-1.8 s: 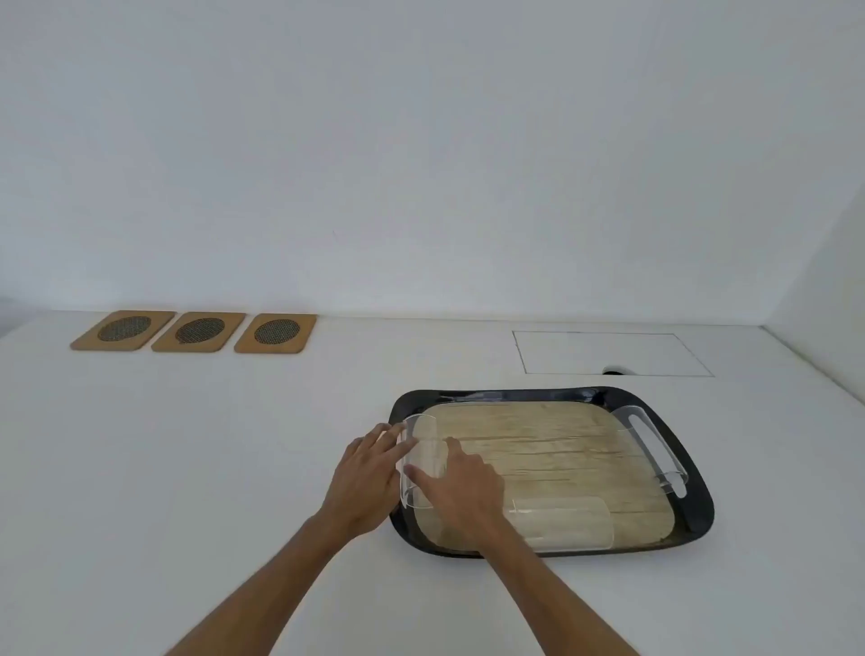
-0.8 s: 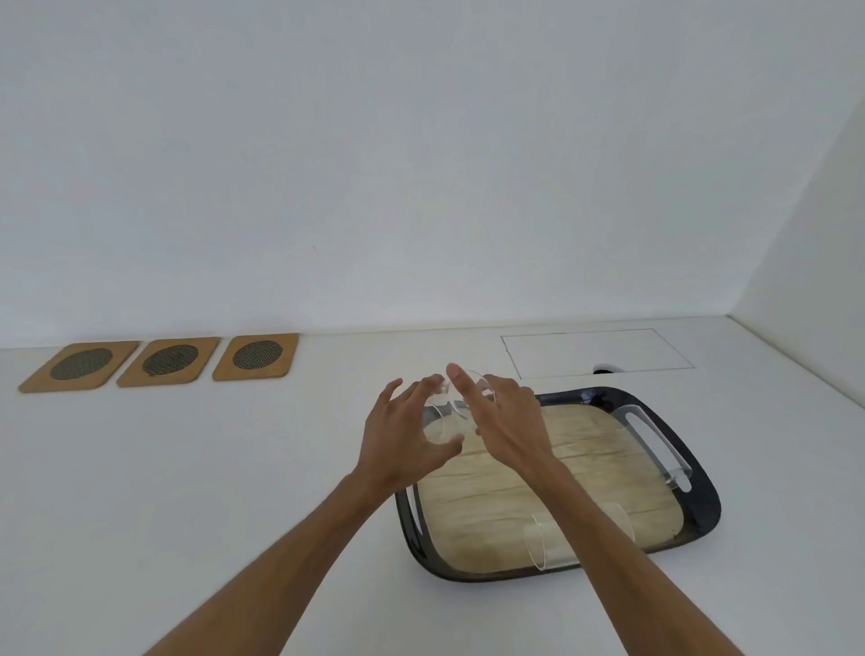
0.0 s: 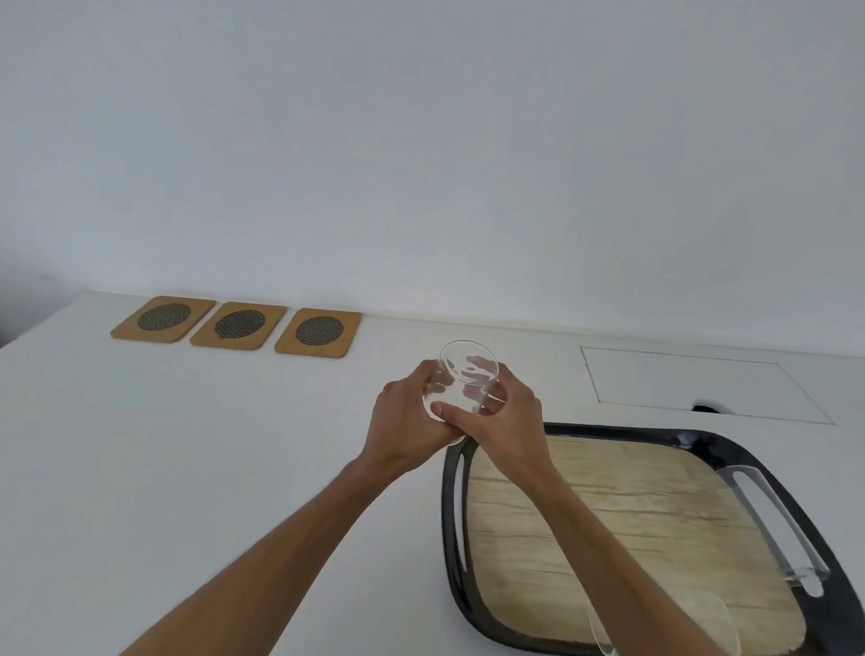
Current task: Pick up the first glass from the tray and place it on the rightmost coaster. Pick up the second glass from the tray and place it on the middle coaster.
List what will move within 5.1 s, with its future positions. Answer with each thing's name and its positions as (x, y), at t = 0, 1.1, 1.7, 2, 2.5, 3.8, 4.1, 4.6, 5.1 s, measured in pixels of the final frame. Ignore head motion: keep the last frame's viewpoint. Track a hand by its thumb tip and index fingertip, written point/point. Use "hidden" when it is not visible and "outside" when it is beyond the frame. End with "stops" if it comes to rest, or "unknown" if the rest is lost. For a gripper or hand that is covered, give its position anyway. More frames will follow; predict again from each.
clear drinking glass: (459, 381) (331, 312) (318, 308) stops
clear drinking glass: (665, 629) (665, 629) (665, 629) (665, 629) (665, 629) (665, 629) (671, 625) (667, 553) (609, 500)
left hand: (474, 421)/(452, 378) (258, 409)/(258, 377) (260, 412)/(259, 379) (261, 412)/(259, 379) (257, 411)/(255, 388) (637, 634)/(598, 554) outside/(623, 570) (665, 629)/(631, 542) (630, 562)/(602, 494)
right hand: (435, 411)/(466, 362) (301, 316)/(334, 297) (290, 314)/(325, 296) (286, 312)/(332, 290) (330, 338)/(340, 348) (678, 622)/(669, 564) (687, 654)/(664, 584) (654, 585)/(661, 473) (577, 546)/(612, 444)

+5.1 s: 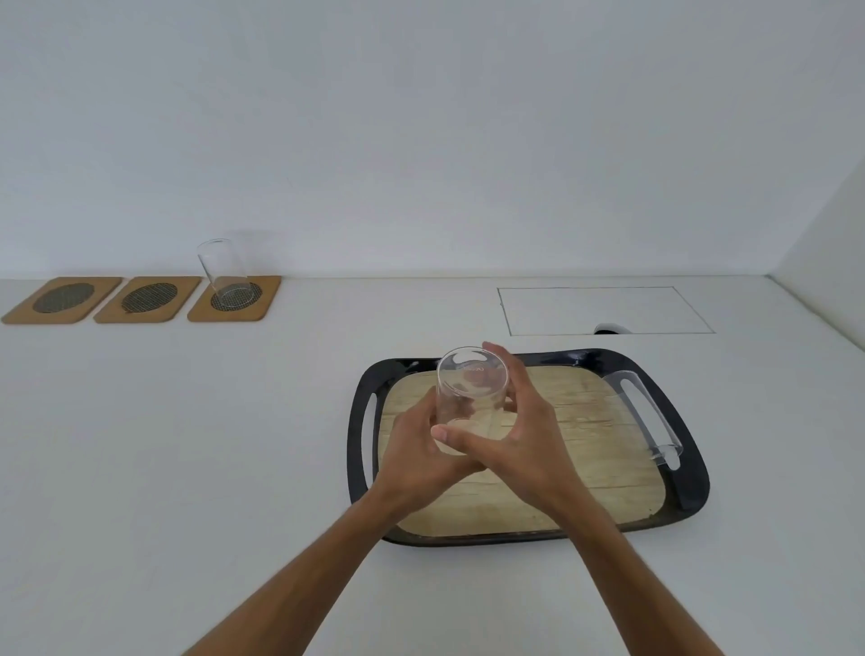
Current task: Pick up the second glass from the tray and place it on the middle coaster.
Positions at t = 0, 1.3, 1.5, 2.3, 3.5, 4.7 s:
clear drinking glass: (469, 399) (286, 344) (238, 333) (138, 284) (140, 271) (143, 273)
left hand: (493, 451)/(473, 399) (287, 399)/(270, 349) (226, 408)/(211, 365) (52, 387)/(56, 362) (60, 382)/(61, 354) (63, 393)/(49, 389)
right hand: (432, 438)/(471, 349) (240, 373)/(276, 320) (204, 361)/(241, 315) (109, 304)/(138, 271) (111, 285)/(148, 263) (198, 350)/(209, 355)

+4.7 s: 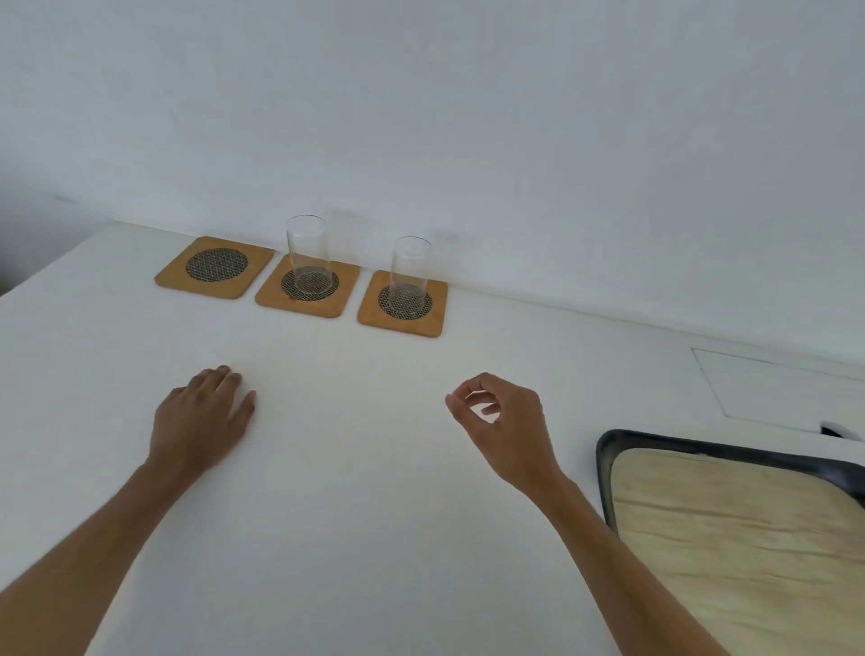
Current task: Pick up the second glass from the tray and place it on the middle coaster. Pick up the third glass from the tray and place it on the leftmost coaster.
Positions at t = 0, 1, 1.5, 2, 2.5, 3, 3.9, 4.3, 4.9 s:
clear drinking glass: outside outside outside outside outside outside (719, 468) (455, 420) (295, 322)
left hand: (249, 398)/(229, 388) (684, 536)/(678, 526) (863, 590)/(823, 564) outside outside outside (744, 559)/(683, 471) (459, 512)/(425, 418) (191, 434)/(189, 383)
right hand: (451, 398)/(458, 405) outside outside outside outside outside (696, 523)/(719, 437) (405, 468)/(459, 384) (247, 352)/(296, 297)

